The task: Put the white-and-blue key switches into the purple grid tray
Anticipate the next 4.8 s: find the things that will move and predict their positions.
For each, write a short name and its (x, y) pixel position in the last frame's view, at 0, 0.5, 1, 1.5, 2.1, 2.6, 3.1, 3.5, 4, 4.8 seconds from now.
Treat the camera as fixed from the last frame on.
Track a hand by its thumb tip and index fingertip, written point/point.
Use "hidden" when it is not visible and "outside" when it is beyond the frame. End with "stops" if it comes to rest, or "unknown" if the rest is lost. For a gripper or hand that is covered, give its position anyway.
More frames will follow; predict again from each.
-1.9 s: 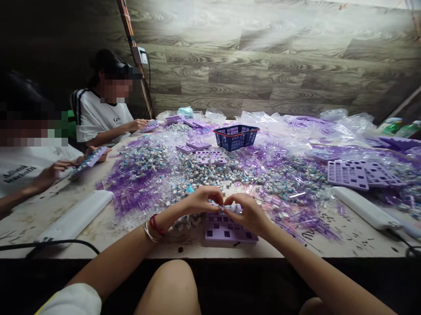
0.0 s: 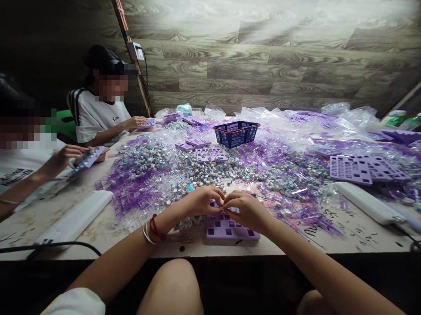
purple grid tray: (232, 222) (232, 222) (232, 223) (234, 227) (237, 230) (237, 225) (235, 218) stops
left hand: (223, 210)/(222, 210) (225, 211)/(222, 209) (221, 214)/(224, 202) (223, 219)/(229, 203) (225, 218)/(226, 201) (226, 215)/(228, 203) (225, 211)/(226, 199) (225, 210)/(226, 199) (227, 209)/(230, 202) (229, 206)/(229, 204)
right hand: (226, 209)/(221, 213) (226, 208)/(222, 213) (225, 207)/(224, 212) (226, 208)/(227, 210) (230, 213)/(234, 211) (231, 212)/(229, 208) (234, 207)/(229, 206) (232, 208)/(227, 207) (236, 207)/(233, 205) (236, 212)/(234, 210)

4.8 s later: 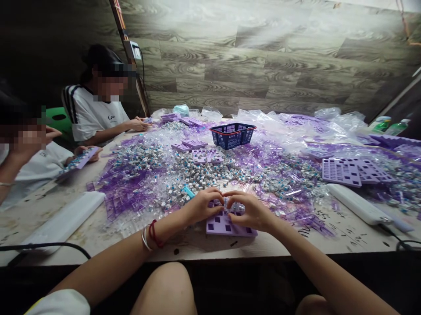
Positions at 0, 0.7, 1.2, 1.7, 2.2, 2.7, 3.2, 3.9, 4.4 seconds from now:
purple grid tray: (230, 218) (230, 218) (230, 219) (230, 222) (231, 225) (232, 229) stops
left hand: (224, 207)/(224, 206) (223, 198)/(222, 197) (225, 203)/(221, 198) (225, 205)/(222, 199) (226, 209)/(222, 201) (228, 212)/(223, 203) stops
right hand: (232, 213)/(229, 211) (228, 208)/(223, 204) (228, 208)/(223, 207) (226, 209)/(223, 209) (224, 208)/(223, 208) (224, 215)/(227, 212) (225, 216)/(226, 207) stops

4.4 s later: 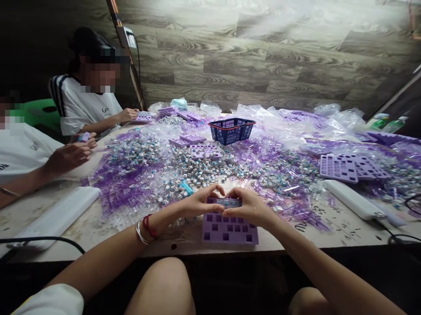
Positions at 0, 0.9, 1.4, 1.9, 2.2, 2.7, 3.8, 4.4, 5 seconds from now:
left hand: (225, 209)/(224, 198) (198, 179)/(201, 179) (202, 190)/(207, 187) (204, 185)/(203, 187) (205, 184)/(203, 187) (205, 184)/(203, 188) (206, 183)/(203, 188) (206, 183)/(202, 188) (216, 190)/(212, 196)
right hand: (224, 212)/(227, 201) (219, 189)/(219, 185) (220, 188)/(216, 185) (215, 208)/(210, 206) (216, 211)/(208, 212) (215, 206)/(211, 209) (217, 208)/(212, 209) (215, 208)/(215, 211) (223, 238)/(214, 193)

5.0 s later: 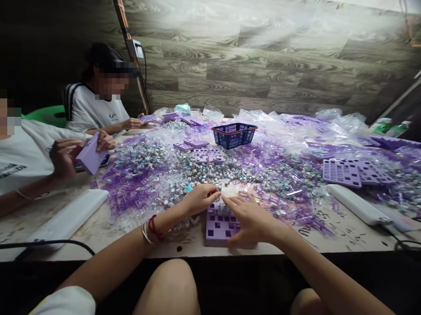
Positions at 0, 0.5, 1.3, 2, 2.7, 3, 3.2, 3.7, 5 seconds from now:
left hand: (220, 194)/(216, 199) (223, 196)/(218, 203) (219, 193)/(214, 201) (222, 203)/(223, 201) (218, 209)/(220, 204) (219, 210)/(221, 205) (219, 210)/(220, 206) (218, 210)/(223, 208) (217, 208)/(224, 210)
right hand: (227, 241)/(218, 196) (227, 208)/(224, 201) (221, 220)/(214, 222) (227, 203)/(226, 203) (228, 209)/(225, 208) (228, 210)/(225, 208) (227, 209)/(225, 210) (228, 208)/(224, 212) (228, 207)/(222, 213)

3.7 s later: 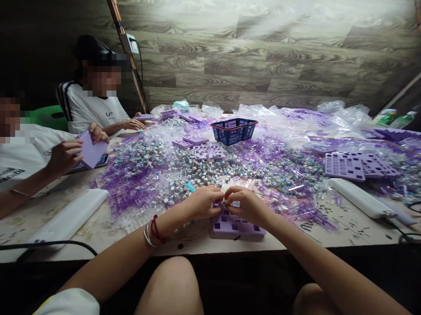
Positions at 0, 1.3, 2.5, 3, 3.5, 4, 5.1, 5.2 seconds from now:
left hand: (219, 207)/(224, 205) (217, 205)/(224, 207) (191, 181)/(198, 181) (204, 186)/(204, 189) (204, 185)/(205, 186) (204, 189)/(207, 189) (204, 188)/(209, 182) (204, 188)/(209, 182)
right hand: (228, 205)/(224, 209) (229, 203)/(223, 210) (220, 184)/(216, 185) (225, 185)/(221, 184) (221, 206)/(216, 204) (218, 206)/(214, 205) (219, 202)/(217, 205) (219, 202)/(217, 205)

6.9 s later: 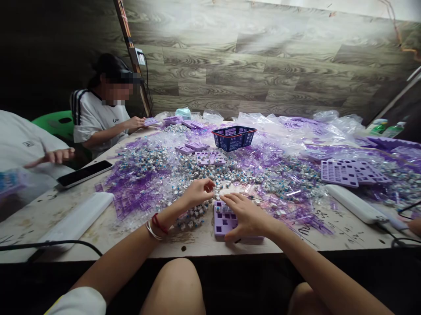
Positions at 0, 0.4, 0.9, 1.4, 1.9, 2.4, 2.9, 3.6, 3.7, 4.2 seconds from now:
left hand: (212, 193)/(214, 189) (218, 204)/(221, 199) (221, 205)/(222, 201) (221, 204)/(221, 202) (220, 206)/(221, 204) (223, 206)/(221, 204) (224, 208)/(220, 205) (204, 187)/(211, 187) (200, 186)/(207, 185) (193, 179)/(196, 176)
right hand: (224, 238)/(218, 197) (230, 221)/(223, 200) (226, 206)/(224, 206) (227, 206)/(224, 205) (226, 207)/(222, 208) (224, 206)/(221, 209) unknown

